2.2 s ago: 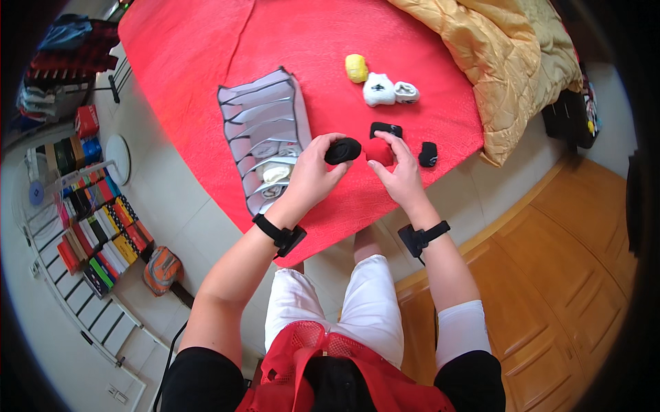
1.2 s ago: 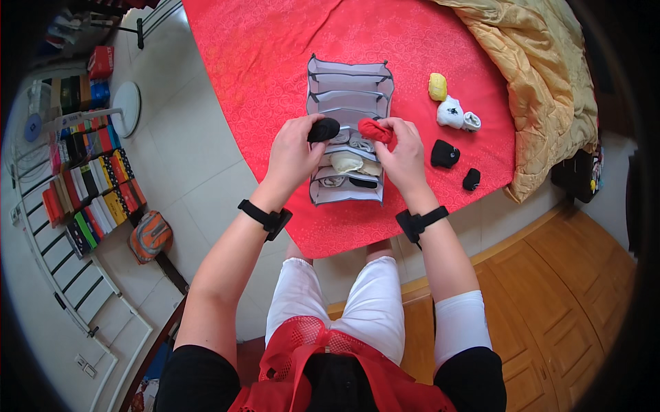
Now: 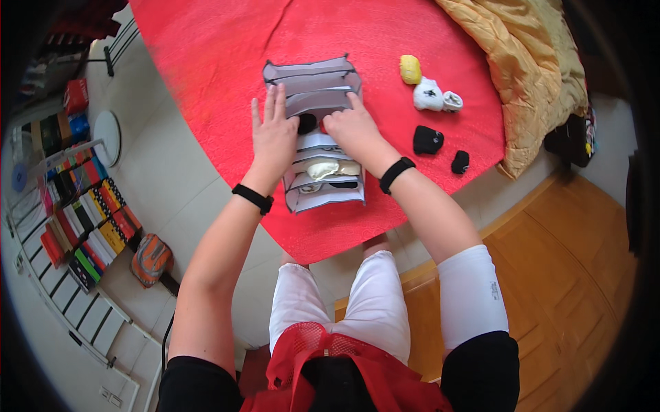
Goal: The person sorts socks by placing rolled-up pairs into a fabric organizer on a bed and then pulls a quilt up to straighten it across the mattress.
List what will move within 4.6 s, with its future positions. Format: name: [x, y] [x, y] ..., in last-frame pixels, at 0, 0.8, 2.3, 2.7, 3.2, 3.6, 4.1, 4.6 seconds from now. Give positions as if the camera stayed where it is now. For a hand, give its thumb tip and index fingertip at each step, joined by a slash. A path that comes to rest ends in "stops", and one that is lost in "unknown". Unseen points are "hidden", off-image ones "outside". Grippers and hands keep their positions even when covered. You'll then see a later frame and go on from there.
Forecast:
black sock roll with logo: [428, 141] [428, 141] [393, 154] [305, 138] [298, 101] [302, 105] [305, 106] [312, 101]
small black sock roll: [460, 162] [460, 162] [428, 158] [389, 138] [339, 102] [336, 102] [324, 101] [335, 97]
left hand: [294, 122]/[292, 123] [398, 140]/[404, 124] [386, 162]/[389, 141] [305, 148]/[297, 125] [290, 114]/[288, 91] [291, 114]/[293, 96] [292, 115]/[297, 95] [302, 114]/[303, 96]
right hand: [335, 121]/[336, 125] [475, 150]/[481, 140] [418, 164]/[428, 144] [383, 144]/[394, 127] [348, 110]/[350, 89] [349, 109]/[344, 92] [339, 98]/[338, 95] [355, 106]/[356, 97]

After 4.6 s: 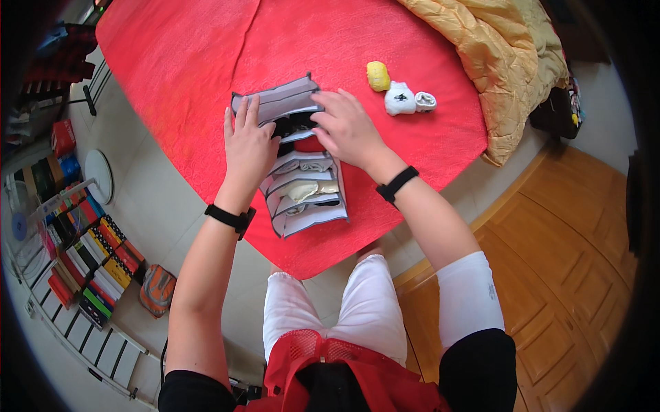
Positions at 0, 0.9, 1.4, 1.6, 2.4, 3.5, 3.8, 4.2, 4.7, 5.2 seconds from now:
yellow quilt: [505, 51] [504, 55] [540, 50] outside stops
yellow sock roll: [378, 75] [378, 75] [378, 75] [377, 76] [373, 79] [324, 112] [250, 126] [255, 115] [267, 110] [269, 109]
yellow sock roll: hidden hidden [477, 62] [477, 62] [462, 61] [376, 100] [329, 104] [294, 104] [296, 101] [290, 103]
left hand: [275, 141]/[273, 123] [465, 50]/[440, 41] outside [472, 46]/[462, 33] [368, 76]/[363, 61] [332, 126]/[323, 97] [263, 132]/[252, 100] [254, 123]/[253, 102] [265, 119]/[262, 102] [262, 113]/[263, 100]
right hand: [324, 126]/[324, 117] [500, 121]/[510, 120] [557, 62]/[569, 58] [505, 70]/[510, 58] [459, 61]/[469, 52] [369, 110]/[374, 86] [323, 114]/[332, 85] [306, 111]/[297, 92] [303, 105]/[301, 91] [303, 101]/[300, 96]

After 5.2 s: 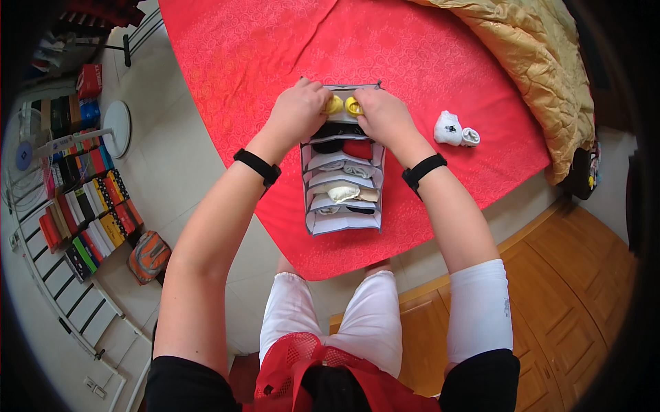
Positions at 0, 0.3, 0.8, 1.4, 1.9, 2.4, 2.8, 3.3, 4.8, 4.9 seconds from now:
large white sock roll: [448, 128] [448, 128] [448, 128] [448, 128] [444, 128] [448, 136] [440, 159] [368, 185] [335, 89] [335, 89]
small white sock roll: [470, 137] [470, 137] [470, 137] [470, 137] [470, 137] [464, 150] [465, 173] [410, 190] [362, 90] [361, 90]
left hand: [322, 107]/[328, 93] [321, 112]/[327, 100] [316, 112]/[317, 110] [423, 142]/[420, 137] [440, 141]/[428, 116] [451, 148]/[438, 127] [437, 171]/[435, 147] [370, 194]/[373, 167] [325, 99]/[332, 79] [325, 98]/[332, 79]
right hand: [366, 107]/[364, 100] [364, 106]/[362, 102] [358, 108]/[359, 106] [475, 146]/[481, 132] [469, 150]/[483, 128] [459, 152]/[466, 138] [456, 173]/[466, 163] [403, 193]/[417, 171] [363, 101]/[371, 84] [363, 100]/[371, 83]

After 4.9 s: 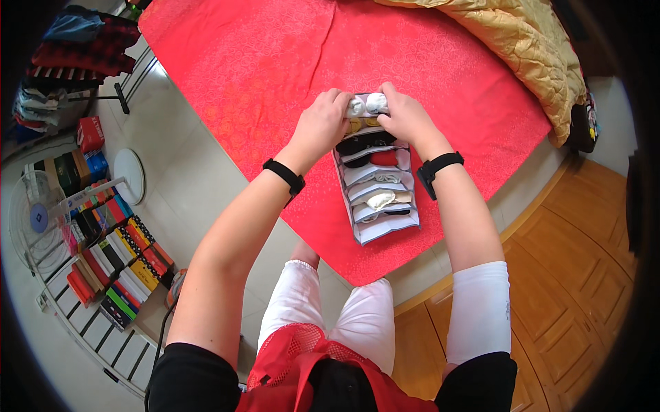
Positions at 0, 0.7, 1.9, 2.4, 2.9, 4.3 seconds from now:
gray fabric organizer: [375, 169] [375, 167] [376, 168] [373, 169] [372, 167] [256, 210]
plain black sock roll: [357, 162] [357, 162] [357, 162] [357, 162] [357, 162] [238, 206]
red sock roll: [384, 158] [384, 158] [384, 158] [384, 158] [384, 158] [267, 206]
black sock roll with logo: [352, 145] [352, 145] [352, 145] [352, 145] [352, 145] [231, 188]
small black sock roll: [379, 139] [379, 139] [379, 139] [379, 139] [379, 139] [261, 182]
yellow sock roll: [354, 127] [354, 127] [354, 127] [354, 127] [354, 127] [217, 172]
yellow sock roll: [371, 123] [371, 123] [371, 123] [371, 123] [371, 123] [258, 157]
large white sock roll: [356, 107] [355, 109] [351, 109] [344, 111] [343, 110] [218, 148]
small white sock roll: [377, 103] [368, 106] [372, 106] [373, 105] [373, 105] [256, 134]
left hand: [348, 117]/[351, 98] [343, 114]/[347, 101] [347, 121]/[341, 112] [334, 123]/[329, 117] [334, 163]/[315, 148] [217, 217]/[229, 227]
right hand: [381, 112]/[384, 95] [380, 99]/[379, 95] [387, 106]/[388, 108] [393, 111]/[395, 109] [415, 161]/[416, 155] [299, 215]/[304, 208]

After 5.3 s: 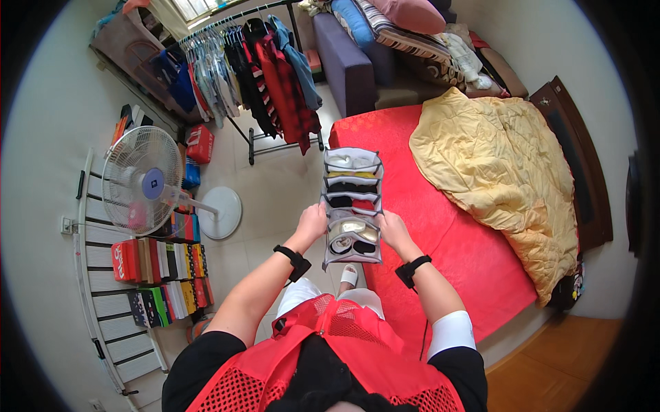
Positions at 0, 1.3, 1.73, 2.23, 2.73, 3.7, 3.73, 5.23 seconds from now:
gray fabric organizer: [352, 206] [361, 79] [353, 62] [340, 54] [347, 56] stops
yellow quilt: [500, 165] [500, 165] [500, 165] [500, 165] [500, 165] [500, 165] [500, 165] [468, 188]
plain black sock roll: [340, 202] [351, 75] [345, 60] [334, 53] [342, 55] hidden hidden hidden
red sock roll: [363, 204] [366, 71] [358, 53] [347, 46] [354, 47] [353, 38] [353, 38] hidden
black sock roll with logo: [341, 187] [352, 65] [344, 57] [332, 49] [340, 51] hidden hidden hidden
small black sock roll: [366, 190] [368, 67] [358, 57] [345, 48] [353, 51] hidden hidden hidden
yellow sock roll: [340, 174] [349, 58] [341, 47] [328, 42] [335, 44] hidden hidden hidden
yellow sock roll: [365, 175] [370, 67] [355, 53] [340, 44] [347, 47] hidden hidden hidden
large white sock roll: [339, 161] [350, 58] [338, 46] [325, 40] [332, 42] hidden hidden hidden
small white sock roll: [364, 162] [367, 59] [353, 46] [338, 37] [344, 40] hidden hidden hidden
left hand: [323, 199]/[323, 214] [341, 71]/[341, 85] [332, 59]/[335, 70] [325, 57]/[326, 65] [335, 58]/[333, 66] [376, 63]/[371, 53] [378, 66]/[374, 56] [417, 148]/[415, 148]
right hand: [379, 212]/[380, 217] [382, 80]/[382, 86] [368, 59]/[371, 64] [362, 51]/[363, 54] [369, 53]/[373, 58] [397, 82]/[402, 90] [399, 86]/[404, 94] [426, 166]/[418, 174]

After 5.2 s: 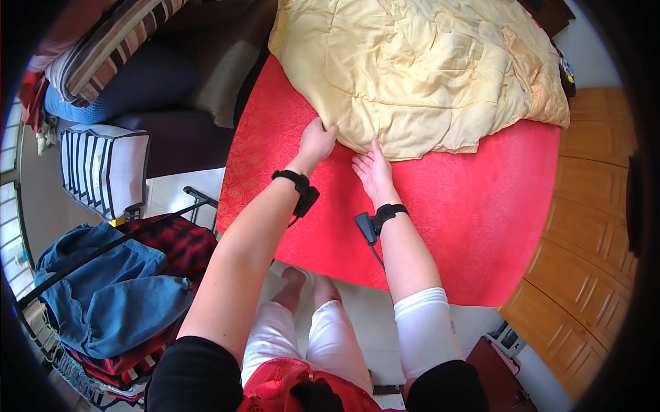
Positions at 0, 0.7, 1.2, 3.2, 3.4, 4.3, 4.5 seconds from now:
yellow quilt: [412, 72] [407, 72] [402, 87] [367, 171] [387, 177] [378, 169] [379, 172]
left hand: [336, 123]/[330, 123] [324, 175]/[329, 174] [297, 196]/[303, 189] [294, 283]/[283, 267] [377, 304]/[384, 287] [409, 273]/[414, 260] [405, 268]/[410, 259]
right hand: [375, 138]/[367, 147] [363, 186]/[362, 175] [348, 240]/[346, 233] [330, 280]/[326, 281] [364, 286]/[363, 278] [457, 229]/[458, 232] [457, 227]/[455, 234]

